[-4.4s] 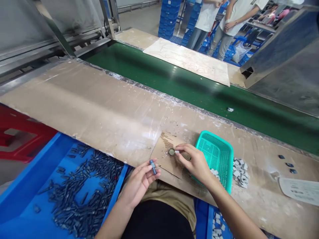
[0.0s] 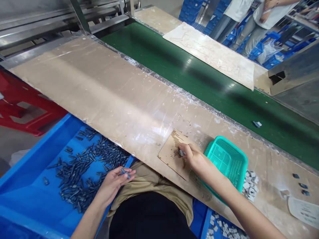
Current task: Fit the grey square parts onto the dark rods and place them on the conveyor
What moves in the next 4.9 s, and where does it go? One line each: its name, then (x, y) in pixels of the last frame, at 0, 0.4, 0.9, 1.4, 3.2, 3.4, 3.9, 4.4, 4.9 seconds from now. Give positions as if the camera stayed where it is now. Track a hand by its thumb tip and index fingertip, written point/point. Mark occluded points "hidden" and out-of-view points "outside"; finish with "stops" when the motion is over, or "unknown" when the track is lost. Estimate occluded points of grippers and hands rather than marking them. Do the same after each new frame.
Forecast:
dark rod: (125, 173) (150, 171) (192, 173) (195, 175) (278, 131) stops
grey square part: (181, 153) (188, 154) (201, 181) (205, 181) (279, 128) stops
dark rod: hidden hidden hidden hidden hidden hidden (142, 165) (175, 164) (184, 186)
grey square part: hidden hidden hidden hidden (224, 166) (215, 158) (182, 153) (193, 169) (205, 186)
left hand: (129, 173)/(129, 172) (152, 171)/(154, 169) (188, 172)/(189, 172) (196, 176)/(194, 175) unknown
right hand: (185, 155)/(177, 148) (191, 158)/(191, 144) (198, 184)/(205, 165) (199, 182)/(204, 166) (223, 167)/(215, 158) (212, 161)/(210, 153) (184, 154)/(179, 151) (194, 172)/(193, 161) (201, 185)/(196, 175)

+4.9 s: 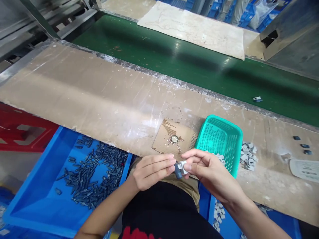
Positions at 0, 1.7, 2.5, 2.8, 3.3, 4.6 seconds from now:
dark rod: (178, 171) (244, 91) stops
grey square part: (184, 167) (245, 88) stops
dark rod: hidden hidden (111, 170) (118, 169) (136, 162) hidden
grey square part: hidden hidden hidden (208, 134) (166, 139) hidden
left hand: (168, 171)/(176, 169) (114, 174)/(112, 170) (110, 172)/(111, 168) (116, 173)/(117, 166) (143, 163)/(144, 160) (173, 157)/(179, 161)
right hand: (185, 167)/(182, 158) (228, 104)/(228, 101) (208, 150)/(200, 149) (199, 143)/(195, 137) (176, 140)/(171, 139) (186, 160)/(185, 162)

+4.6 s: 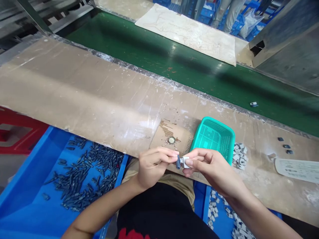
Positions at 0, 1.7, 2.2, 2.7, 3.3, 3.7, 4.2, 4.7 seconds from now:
dark rod: (178, 161) (228, 88) (245, 99) stops
grey square part: hidden (226, 86) (246, 97) stops
dark rod: hidden hidden hidden (105, 168) (138, 161) (153, 159) (155, 161) (164, 158)
grey square part: hidden hidden hidden hidden hidden (203, 143) (169, 141) (174, 144)
right hand: (184, 161)/(183, 162) (227, 93)/(227, 91) (213, 152)/(209, 148) (199, 158)/(194, 154) (198, 149)/(194, 144) (202, 146)/(201, 138) (173, 144)/(167, 138) (177, 150)/(174, 141)

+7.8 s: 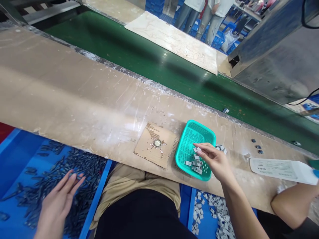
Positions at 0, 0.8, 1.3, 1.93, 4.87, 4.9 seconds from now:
dark rod: (76, 175) (134, 169) (156, 156) (162, 169) (218, 107) (218, 107)
grey square part: (198, 151) (157, 144) (160, 158) (163, 173) (220, 107) (220, 107)
left hand: (78, 176)/(75, 173) (127, 174)/(127, 171) (146, 161)/(146, 159) (149, 173)/(156, 175) unknown
right hand: (197, 151)/(194, 147) (158, 145)/(155, 142) (159, 159)/(161, 151) (162, 174)/(166, 165) (204, 158)/(200, 154) (201, 160)/(197, 155)

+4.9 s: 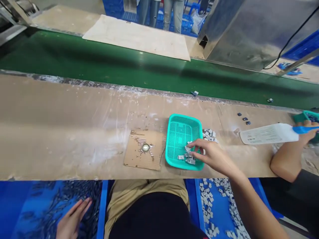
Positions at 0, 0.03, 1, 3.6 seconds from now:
dark rod: hidden hidden (120, 177) (194, 86)
grey square part: hidden hidden (139, 151) (196, 84)
right hand: (191, 151)/(187, 148) (189, 153)/(185, 149) (147, 150)/(144, 148) (188, 154)/(189, 154)

